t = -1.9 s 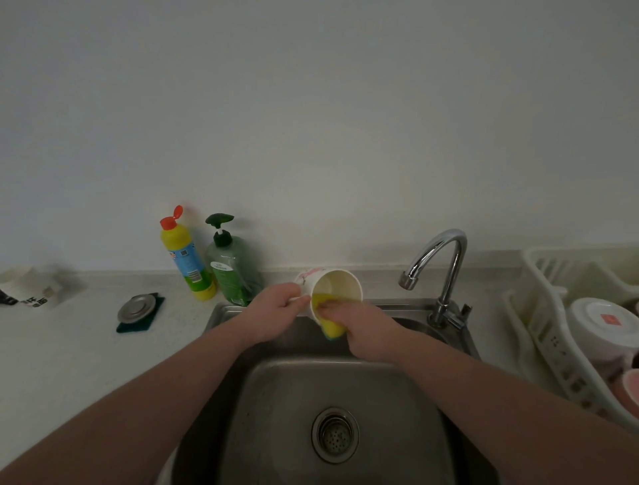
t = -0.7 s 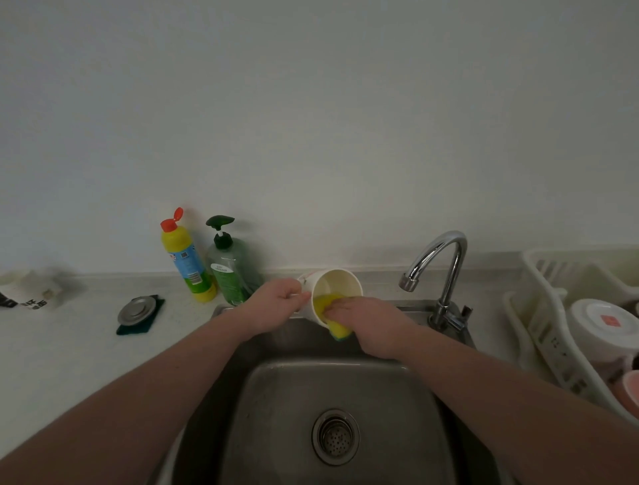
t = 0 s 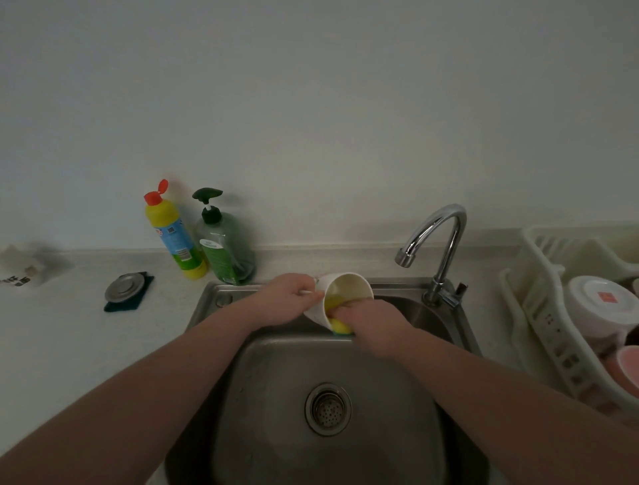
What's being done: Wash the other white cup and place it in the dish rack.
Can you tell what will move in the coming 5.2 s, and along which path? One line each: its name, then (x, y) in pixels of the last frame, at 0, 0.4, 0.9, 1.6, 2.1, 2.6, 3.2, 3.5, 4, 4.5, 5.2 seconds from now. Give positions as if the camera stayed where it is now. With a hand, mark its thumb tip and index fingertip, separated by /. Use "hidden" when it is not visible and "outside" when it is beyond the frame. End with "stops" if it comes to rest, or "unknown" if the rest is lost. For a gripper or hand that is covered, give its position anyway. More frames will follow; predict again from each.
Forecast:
white floral mug: (339, 298) (346, 323) (355, 335) (352, 302) (353, 311) (355, 311) (354, 314) (352, 316) (352, 315) (355, 312) (363, 305)
yellow and green sponge: (337, 317) (346, 348) (354, 363) (342, 324) (350, 336) (354, 338) (353, 334) (357, 337) (357, 341) (358, 338) (363, 331)
left hand: (321, 292)/(307, 305) (329, 312)/(318, 324) (327, 342)/(324, 333) (351, 321)/(326, 277) (357, 342)/(346, 284) (359, 340)/(348, 282) (358, 346)/(347, 285) (358, 343)/(347, 284) (354, 347)/(349, 286) (360, 343)/(352, 281) (374, 340)/(352, 276)
right hand: (348, 327)/(325, 308) (353, 360)/(332, 338) (363, 375)/(348, 353) (332, 325)/(330, 313) (360, 347)/(336, 329) (363, 345)/(341, 325) (357, 341)/(344, 334) (373, 352)/(341, 334) (368, 353)/(344, 338) (367, 345)/(343, 330) (389, 375)/(363, 342)

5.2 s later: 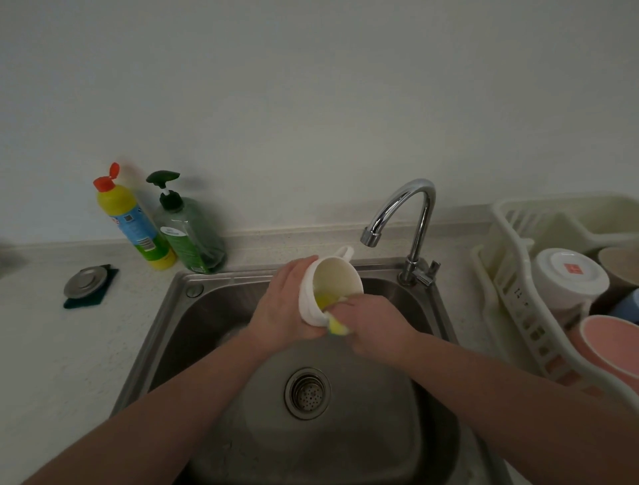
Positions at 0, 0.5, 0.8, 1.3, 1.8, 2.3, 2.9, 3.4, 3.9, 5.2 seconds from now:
left hand: (341, 323)/(318, 258) (326, 319)/(317, 254) (324, 315)/(313, 251) (328, 319)/(323, 256) (327, 337)/(329, 262) (337, 327)/(310, 258) (328, 307)/(314, 242) (326, 320)/(318, 252) (332, 332)/(330, 255) (328, 315)/(319, 245)
right hand: (359, 358)/(332, 326) (359, 334)/(326, 317) (331, 314)/(309, 298) (347, 322)/(318, 303) (371, 356)/(339, 337) (363, 352)/(339, 331) (337, 311)/(313, 295) (337, 322)/(317, 303) (321, 332)/(324, 318) (332, 316)/(311, 304)

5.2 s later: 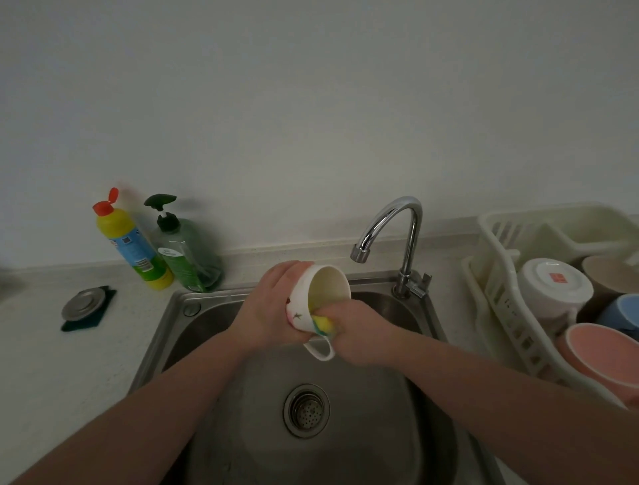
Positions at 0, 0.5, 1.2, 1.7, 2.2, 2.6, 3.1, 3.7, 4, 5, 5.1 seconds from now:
white floral mug: (318, 296) (324, 305) (318, 298) (300, 327) (312, 345) (311, 350) (322, 358) (322, 346) (321, 347) (328, 343) (328, 341)
yellow and green sponge: (323, 324) (329, 330) (331, 295) (334, 295) (337, 334) (335, 344) (350, 354) (351, 345) (343, 336) (357, 356) (357, 346)
left hand: (321, 331)/(311, 263) (325, 342)/(320, 270) (327, 334)/(319, 266) (314, 330)/(306, 307) (324, 340)/(318, 332) (318, 342)/(311, 338) (325, 348)/(324, 346) (324, 335)/(315, 338) (324, 335)/(322, 336) (323, 333)/(326, 331) (321, 332)/(326, 332)
right hand: (325, 332)/(305, 320) (337, 337)/(322, 332) (360, 346)/(335, 317) (357, 327)/(332, 288) (330, 332)/(342, 324) (328, 343)/(334, 321) (346, 346)/(344, 334) (346, 334)/(344, 320) (339, 334)/(342, 312) (351, 333)/(340, 334) (351, 329)/(344, 326)

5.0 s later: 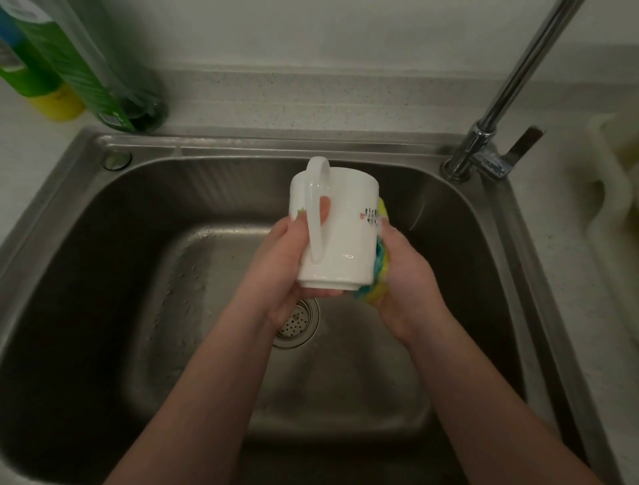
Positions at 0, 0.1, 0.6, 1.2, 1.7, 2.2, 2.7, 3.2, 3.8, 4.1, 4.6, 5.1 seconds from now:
white floral mug: (335, 228) (335, 225) (341, 224) (350, 222) (343, 217) (335, 216) (337, 212) (342, 216) (319, 223) (325, 221) (330, 228) (321, 236)
yellow and green sponge: (379, 254) (384, 238) (388, 236) (398, 242) (403, 209) (387, 208) (399, 214) (400, 224) (377, 209) (393, 210) (396, 210) (364, 208)
left hand: (331, 205)/(332, 212) (327, 204)/(332, 213) (311, 185)/(342, 206) (368, 230)/(315, 173) (309, 181)/(339, 191) (300, 189)/(345, 197) (289, 186)/(341, 190) (293, 185)/(346, 191) (298, 214)/(316, 215) (302, 228)/(311, 227) (271, 193)/(293, 222) (328, 184)/(318, 194)
right hand: (374, 218)/(354, 218) (378, 211)/(367, 202) (382, 210)/(367, 202) (395, 198)/(367, 195) (391, 200)/(387, 179) (369, 209)/(392, 160) (388, 202)/(387, 175) (395, 203)/(379, 186) (349, 220)/(376, 159) (373, 205)/(376, 176) (379, 212)/(382, 174) (350, 223)/(369, 163)

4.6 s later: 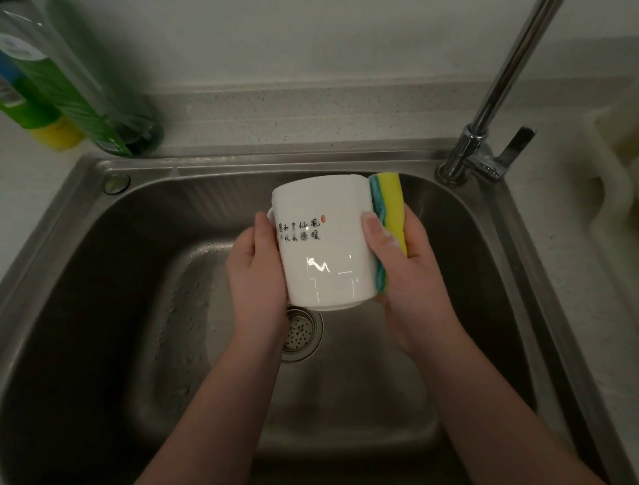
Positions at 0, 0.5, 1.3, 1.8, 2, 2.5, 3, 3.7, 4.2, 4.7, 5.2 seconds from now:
white floral mug: (324, 241) (315, 250) (317, 243) (318, 244) (324, 242) (316, 245) (314, 234) (319, 240) (315, 245) (312, 244) (326, 252)
yellow and green sponge: (387, 221) (353, 221) (364, 221) (370, 222) (383, 220) (354, 218) (368, 217) (377, 217) (373, 213) (362, 211) (391, 209)
left hand: (263, 209)/(286, 237) (318, 199)/(311, 207) (299, 199)/(307, 213) (287, 204)/(331, 211) (280, 203)/(330, 208) (332, 222)/(321, 218) (302, 208)/(318, 211) (328, 214)/(305, 203) (325, 221)/(312, 216) (314, 218)/(320, 215) (339, 231)/(328, 222)
right hand: (369, 224)/(372, 185) (340, 237)/(356, 175) (353, 217)/(354, 186) (362, 218)/(362, 187) (373, 216)/(363, 202) (341, 234)/(353, 178) (360, 219)/(353, 193) (362, 218)/(360, 187) (364, 229)/(383, 180) (352, 229)/(365, 179) (379, 223)/(395, 179)

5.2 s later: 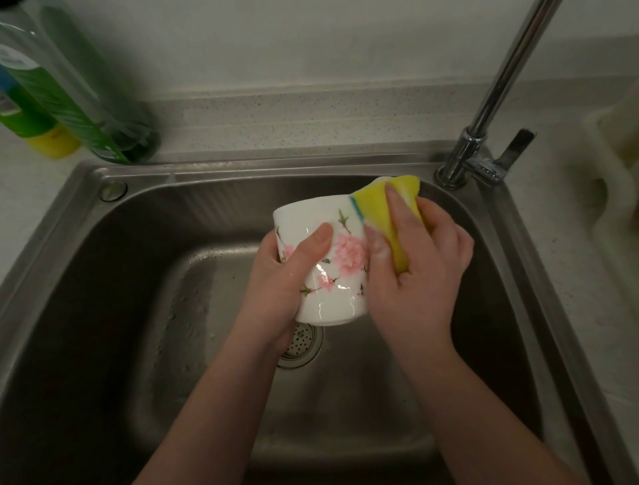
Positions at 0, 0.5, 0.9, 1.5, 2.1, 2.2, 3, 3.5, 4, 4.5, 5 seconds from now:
white floral mug: (323, 259) (316, 255) (322, 262) (298, 216) (278, 120) (271, 111) (237, 101) (276, 102) (321, 125) (340, 150) (314, 175)
yellow and green sponge: (386, 218) (400, 246) (408, 273) (398, 225) (409, 120) (400, 110) (377, 93) (381, 41) stops
left hand: (335, 238)/(325, 228) (325, 233)/(312, 222) (327, 235)/(319, 233) (307, 178)/(290, 184) (321, 88)/(267, 83) (318, 75)/(257, 67) (264, 73)/(229, 59) (310, 72)/(262, 56) (364, 101)/(305, 74) (378, 129)/(325, 106) (269, 109)/(341, 146)
right hand: (376, 229)/(393, 184) (407, 207)/(372, 206) (398, 230)/(362, 230) (387, 229)/(375, 210) (411, 148)/(410, 153) (406, 141)/(406, 145) (391, 133)/(394, 131) (444, 110)/(444, 111) (484, 132)/(482, 143) (460, 128)/(439, 153) (359, 67)/(352, 105)

